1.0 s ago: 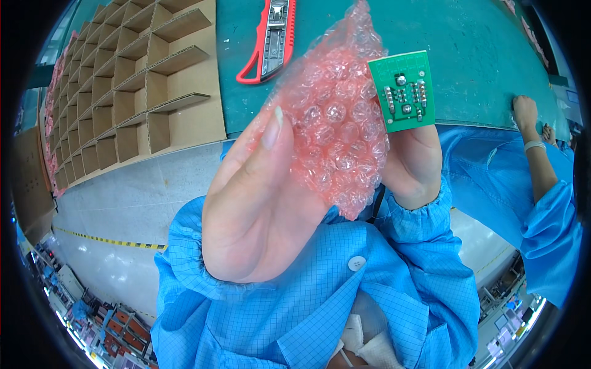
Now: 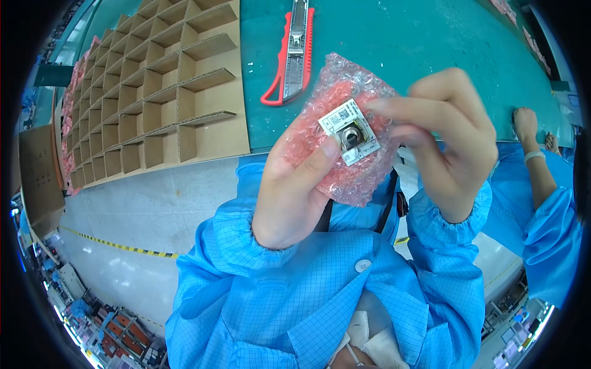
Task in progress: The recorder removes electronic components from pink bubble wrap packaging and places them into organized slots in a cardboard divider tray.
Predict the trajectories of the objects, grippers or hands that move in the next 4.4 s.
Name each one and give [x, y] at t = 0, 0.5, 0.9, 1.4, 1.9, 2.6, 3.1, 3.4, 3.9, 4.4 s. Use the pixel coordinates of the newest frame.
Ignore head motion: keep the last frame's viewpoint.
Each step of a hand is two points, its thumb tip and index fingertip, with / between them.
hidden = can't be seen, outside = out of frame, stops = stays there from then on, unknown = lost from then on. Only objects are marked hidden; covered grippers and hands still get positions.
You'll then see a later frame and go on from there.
pink bubble wrap bag: [340, 129] [338, 109] [360, 122] [382, 159] [373, 168] [369, 170] [361, 166] [360, 163] [374, 157] [368, 165]
small circuit board with knob: [349, 133] [333, 102] [369, 121] [381, 170] [377, 185] [371, 187] [359, 181] [367, 174] [379, 163] [360, 183]
left hand: [337, 139]/[341, 95] [320, 107]/[320, 60] [354, 117]/[349, 54] [361, 189]/[367, 139] [359, 192]/[358, 161] [349, 204]/[353, 170] [349, 195]/[358, 161] [356, 184]/[367, 152] [354, 171]/[368, 146] [348, 171]/[368, 145]
right hand: [385, 141]/[388, 105] [363, 118]/[348, 61] [370, 112]/[362, 85] [361, 198]/[391, 179] [358, 197]/[373, 180] [361, 200]/[377, 192] [362, 189]/[371, 186] [370, 184]/[369, 181] [375, 188]/[383, 164] [369, 191]/[376, 175]

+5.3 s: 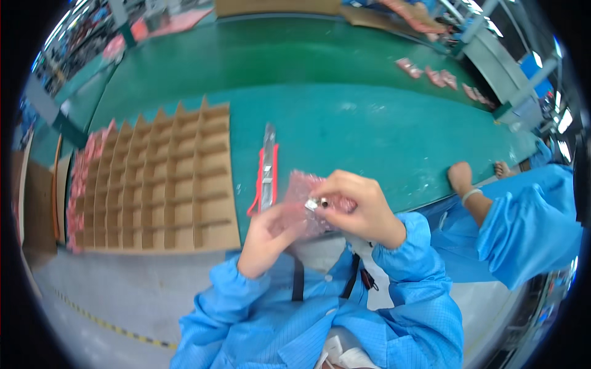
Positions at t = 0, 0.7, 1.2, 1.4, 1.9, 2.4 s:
pink bubble wrap bag: [309, 203] [373, 57] [374, 50] stops
small circuit board with knob: [315, 203] [375, 59] [375, 50] stops
pink bubble wrap packet: hidden hidden hidden hidden [79, 172] [66, 188]
left hand: [307, 225]/[313, 212] [227, 305]/[233, 305] [87, 172]/[82, 174] [95, 167]/[86, 159] [83, 183]/[77, 181] [61, 190]/[64, 168]
right hand: [325, 202]/[319, 181] [379, 55]/[385, 50] [317, 60]/[306, 47] [303, 108]/[287, 92] [317, 182]/[304, 170] [309, 198]/[295, 185]

